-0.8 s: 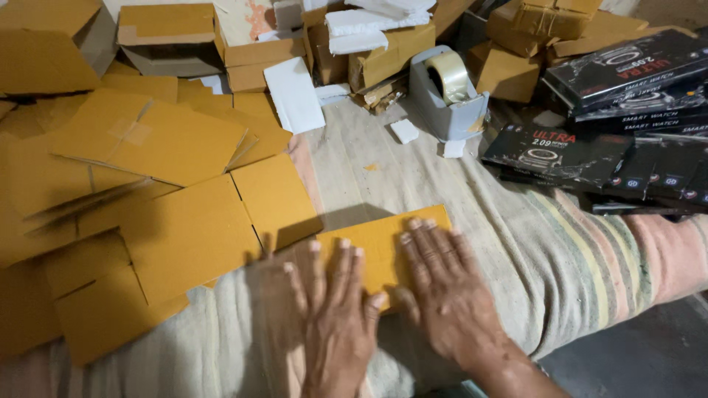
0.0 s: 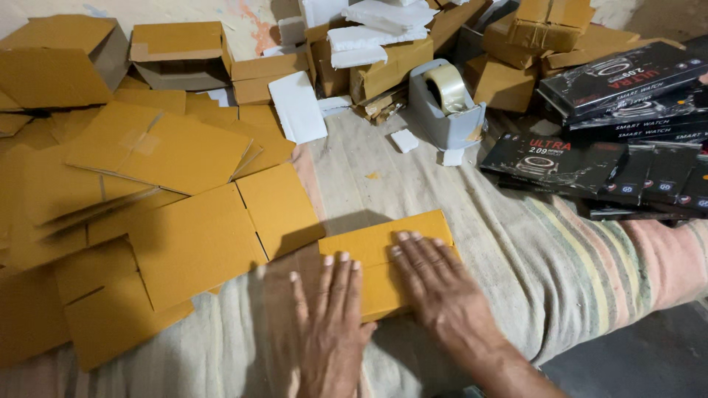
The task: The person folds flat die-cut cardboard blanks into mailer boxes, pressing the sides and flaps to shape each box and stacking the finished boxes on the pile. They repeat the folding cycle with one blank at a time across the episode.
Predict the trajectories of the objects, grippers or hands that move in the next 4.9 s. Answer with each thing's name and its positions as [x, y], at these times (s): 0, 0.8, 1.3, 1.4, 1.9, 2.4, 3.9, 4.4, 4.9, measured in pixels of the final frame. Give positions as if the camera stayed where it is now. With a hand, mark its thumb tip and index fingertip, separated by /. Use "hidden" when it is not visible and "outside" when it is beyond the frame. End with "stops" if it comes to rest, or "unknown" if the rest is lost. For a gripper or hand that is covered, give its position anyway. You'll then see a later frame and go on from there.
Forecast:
small yellow cardboard box: [389, 263] [390, 264] [387, 266] [385, 266] [391, 274] [397, 254] [381, 277] [381, 276] [375, 281]
left hand: [371, 324]/[352, 259] [382, 312]/[350, 264] [352, 256]/[329, 229] [358, 249]/[333, 228] [343, 258]/[326, 252] [365, 309]/[320, 250] [335, 301]/[338, 278] [344, 288]/[308, 246] [334, 309]/[327, 260]
right hand: [412, 299]/[401, 246] [409, 302]/[416, 248] [412, 244]/[420, 203] [394, 245]/[403, 206] [416, 242]/[441, 205] [442, 293]/[465, 204] [431, 293]/[420, 260] [432, 281]/[439, 223] [391, 277]/[410, 227]

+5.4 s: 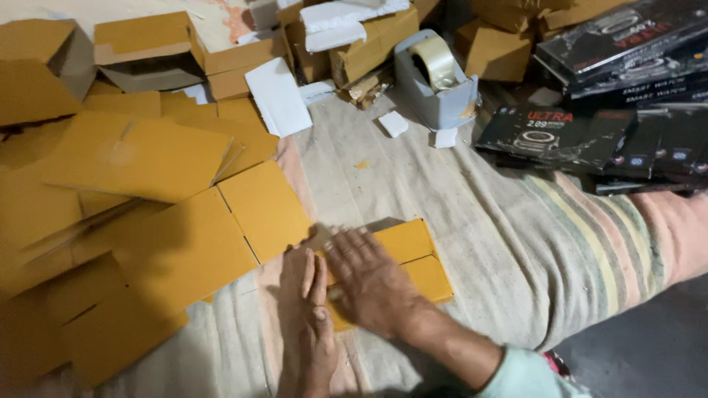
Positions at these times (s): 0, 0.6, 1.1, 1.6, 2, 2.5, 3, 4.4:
left hand: [317, 311]/[314, 258] [407, 241]/[396, 218] [339, 249]/[328, 253] [420, 223]/[411, 223] [344, 241]/[337, 244] [360, 238]/[354, 234] [364, 250]/[359, 249] [365, 330]/[341, 267]
right hand: [330, 292]/[332, 241] [416, 248]/[420, 208] [419, 236]/[418, 209] [421, 238]/[423, 208] [428, 233]/[425, 209] [382, 238]/[386, 226] [368, 248]/[377, 239] [394, 323]/[379, 235]

